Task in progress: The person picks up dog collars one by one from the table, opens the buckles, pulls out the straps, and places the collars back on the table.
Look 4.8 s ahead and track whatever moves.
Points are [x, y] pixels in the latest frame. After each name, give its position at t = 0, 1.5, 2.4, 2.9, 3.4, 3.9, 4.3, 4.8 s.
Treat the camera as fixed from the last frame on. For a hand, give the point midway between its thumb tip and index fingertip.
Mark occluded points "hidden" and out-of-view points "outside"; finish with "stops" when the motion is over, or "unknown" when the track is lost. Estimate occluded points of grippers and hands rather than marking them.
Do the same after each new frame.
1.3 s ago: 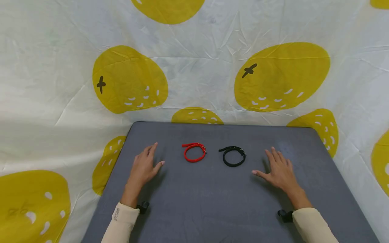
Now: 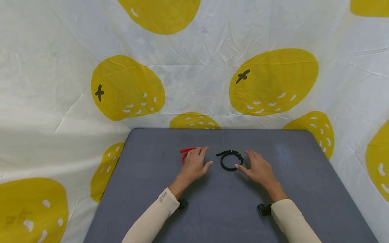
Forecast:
black dog collar: [230, 160] [231, 161] [228, 163] [223, 161] [218, 166] [212, 173] [207, 175] [209, 180]
left hand: [215, 155] [229, 156] [226, 156] [223, 152] [219, 159] [212, 170] [211, 174] [216, 178]
right hand: [245, 159] [241, 156] [237, 158] [232, 155] [230, 163] [225, 171] [220, 176] [219, 180]

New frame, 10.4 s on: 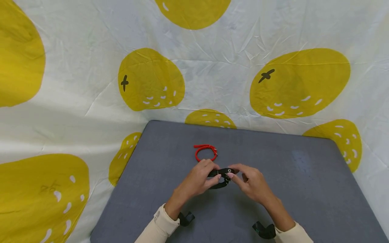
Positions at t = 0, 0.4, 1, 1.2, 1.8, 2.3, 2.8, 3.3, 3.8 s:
black dog collar: [221, 178] [222, 177] [221, 176] [222, 176] [222, 177] [222, 178] [221, 175] [223, 172] [223, 170]

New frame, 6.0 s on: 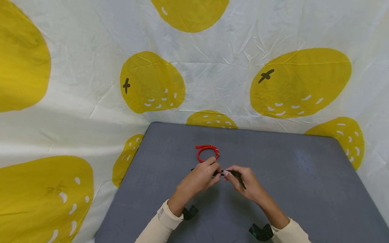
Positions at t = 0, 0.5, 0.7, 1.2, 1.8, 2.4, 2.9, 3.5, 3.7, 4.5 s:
black dog collar: [222, 173] [221, 171] [221, 171] [222, 170] [223, 168] [223, 169] [217, 166] [217, 170] [216, 172] [216, 175]

